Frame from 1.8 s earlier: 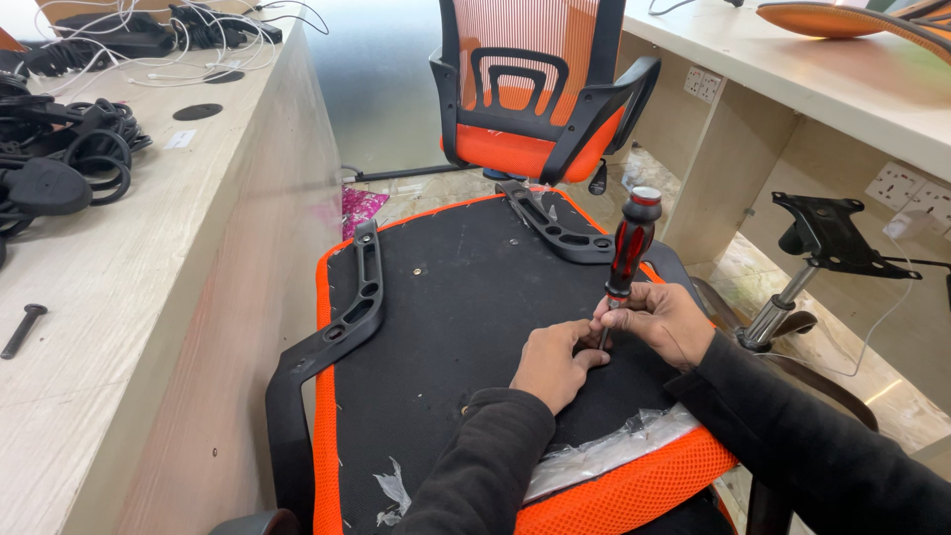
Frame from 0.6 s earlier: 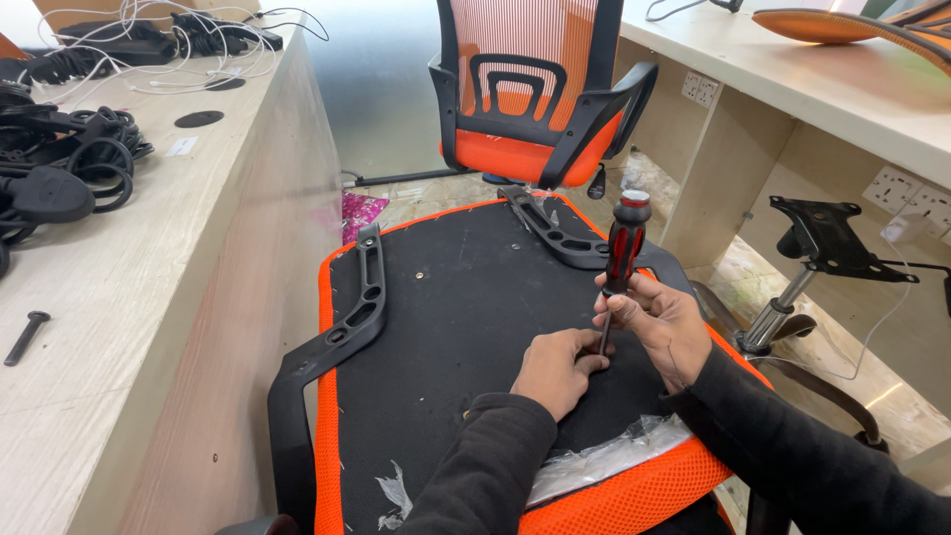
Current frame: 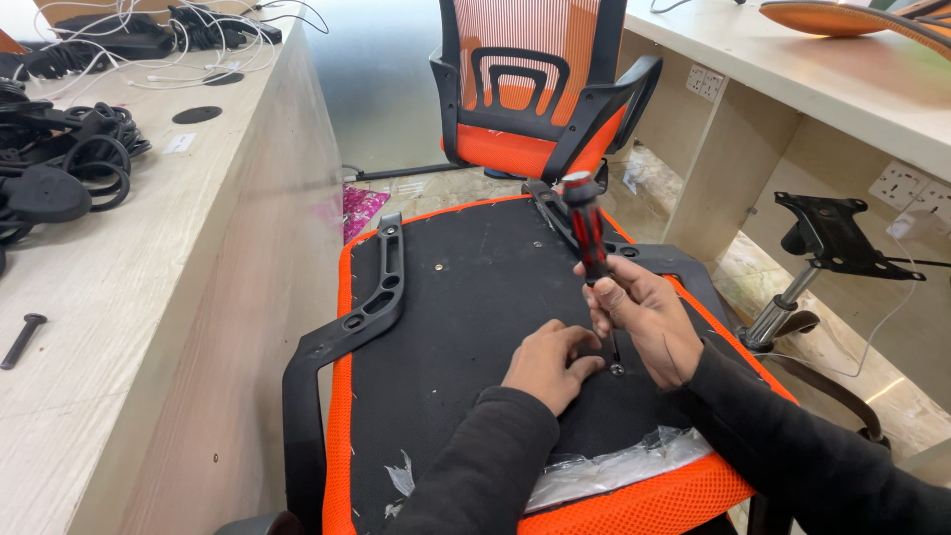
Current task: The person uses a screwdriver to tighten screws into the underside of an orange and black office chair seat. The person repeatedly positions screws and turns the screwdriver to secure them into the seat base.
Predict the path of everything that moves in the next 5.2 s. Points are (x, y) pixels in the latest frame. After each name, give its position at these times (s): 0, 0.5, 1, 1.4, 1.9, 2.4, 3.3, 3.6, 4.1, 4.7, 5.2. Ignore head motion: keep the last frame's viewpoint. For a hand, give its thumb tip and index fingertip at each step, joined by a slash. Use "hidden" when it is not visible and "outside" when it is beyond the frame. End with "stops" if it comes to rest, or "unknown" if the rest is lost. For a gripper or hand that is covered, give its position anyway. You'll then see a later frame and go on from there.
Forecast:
red and black screwdriver: (596, 269) (498, 309) (498, 311) (502, 352) (502, 350) (485, 342) stops
small silver screw: hidden hidden hidden (434, 384) (464, 361) (465, 364) (486, 394) stops
left hand: (598, 364)/(594, 346) (489, 379)/(515, 365) (423, 366)/(438, 349) (440, 394)/(467, 373) (472, 358)/(475, 339) (472, 370)/(469, 359) (443, 386)/(465, 378) stops
right hand: (600, 283)/(577, 274) (503, 322)/(491, 314) (502, 333)/(496, 313) (515, 365)/(497, 344) (500, 373)/(484, 341) (481, 375)/(475, 361) (487, 395)/(478, 386) (488, 402)/(481, 392) (481, 428)/(474, 395) stops

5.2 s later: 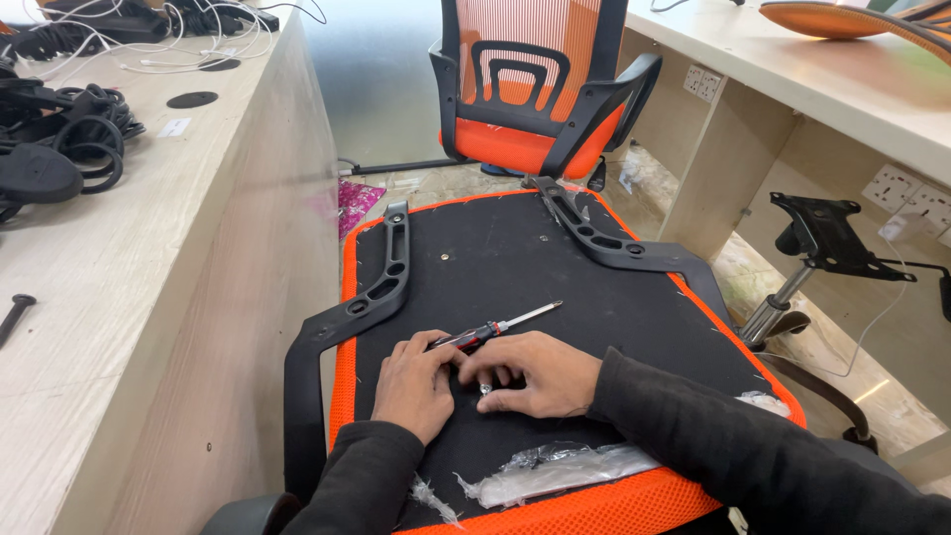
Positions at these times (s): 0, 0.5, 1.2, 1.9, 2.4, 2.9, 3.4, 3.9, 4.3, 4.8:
right hand: (482, 413)/(469, 383) (478, 409)/(477, 391) (480, 422)/(479, 387) (480, 425)/(494, 391) (481, 416)/(468, 389) (480, 418)/(491, 395) (481, 409)/(475, 394) (481, 412)/(494, 390) (482, 414)/(493, 391) (480, 403)/(475, 390)

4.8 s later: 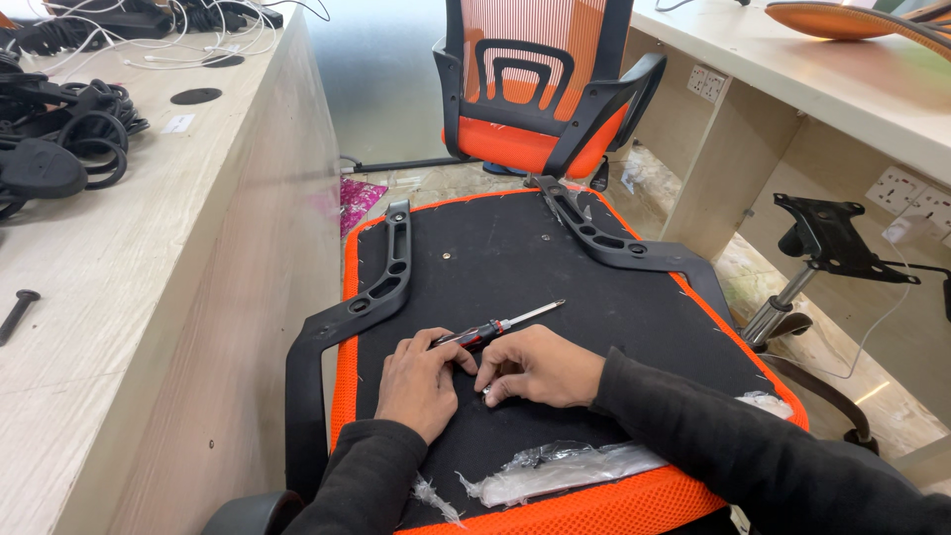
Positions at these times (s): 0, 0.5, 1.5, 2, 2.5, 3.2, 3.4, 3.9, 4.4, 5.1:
red and black screwdriver: (486, 330) (486, 330) (488, 325) (473, 294) (482, 292) (470, 307) (470, 310) (456, 322) (468, 313) (478, 308)
left hand: (447, 368)/(465, 370) (448, 366)/(464, 363) (457, 355)/(466, 343) (458, 372)/(451, 334) (487, 410)/(478, 401) (485, 402)/(478, 391) (491, 398)/(481, 380) (489, 385)/(495, 385) stops
right hand: (483, 401)/(479, 388) (487, 415)/(479, 388) (510, 339)/(497, 310) (504, 329)/(491, 328) (485, 340)/(478, 352) (480, 352)/(467, 358) (481, 354)/(471, 360) (480, 363)/(466, 361) (482, 357)/(470, 360) (478, 357)/(476, 360)

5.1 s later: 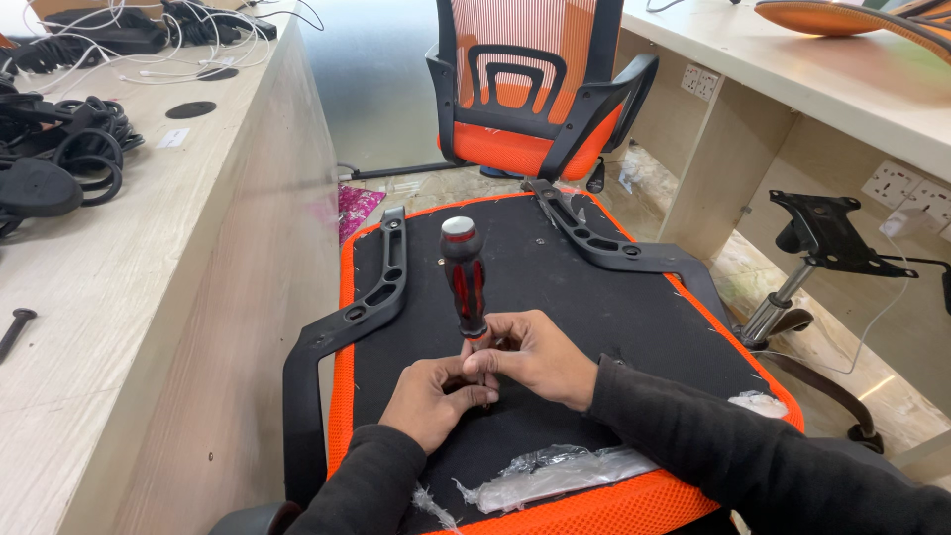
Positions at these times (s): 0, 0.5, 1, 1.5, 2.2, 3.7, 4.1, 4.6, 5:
red and black screwdriver: (471, 312) (464, 309) (443, 319) (463, 319) (473, 310) (475, 308) (469, 307) (474, 306) (464, 315)

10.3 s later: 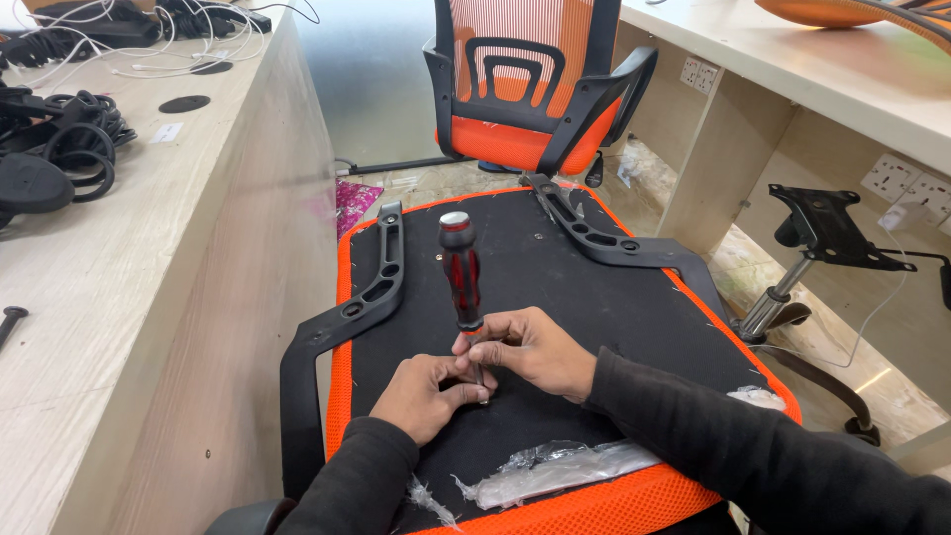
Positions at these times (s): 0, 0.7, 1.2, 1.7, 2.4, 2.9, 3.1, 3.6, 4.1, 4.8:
red and black screwdriver: (468, 306) (473, 308) (470, 316) (472, 316) (471, 315) (468, 313) (468, 319) (467, 322) (469, 317) (677, 250)
left hand: (486, 391)/(490, 386) (486, 389)/(491, 386) (492, 401)/(491, 389) (487, 396)/(489, 391) (485, 398)/(485, 393) (487, 397)/(489, 391) (488, 399)/(491, 388) (486, 399)/(486, 391) (485, 401)/(488, 393) (569, 374)/(573, 362)
right hand: (477, 353)/(465, 354) (476, 356)/(465, 358) (471, 364)/(470, 361) (470, 365)/(466, 366) (467, 365)/(471, 360) (474, 358)/(463, 359) (469, 363)/(468, 361) (467, 365)/(478, 359) (467, 366)/(473, 362) (662, 290)/(655, 290)

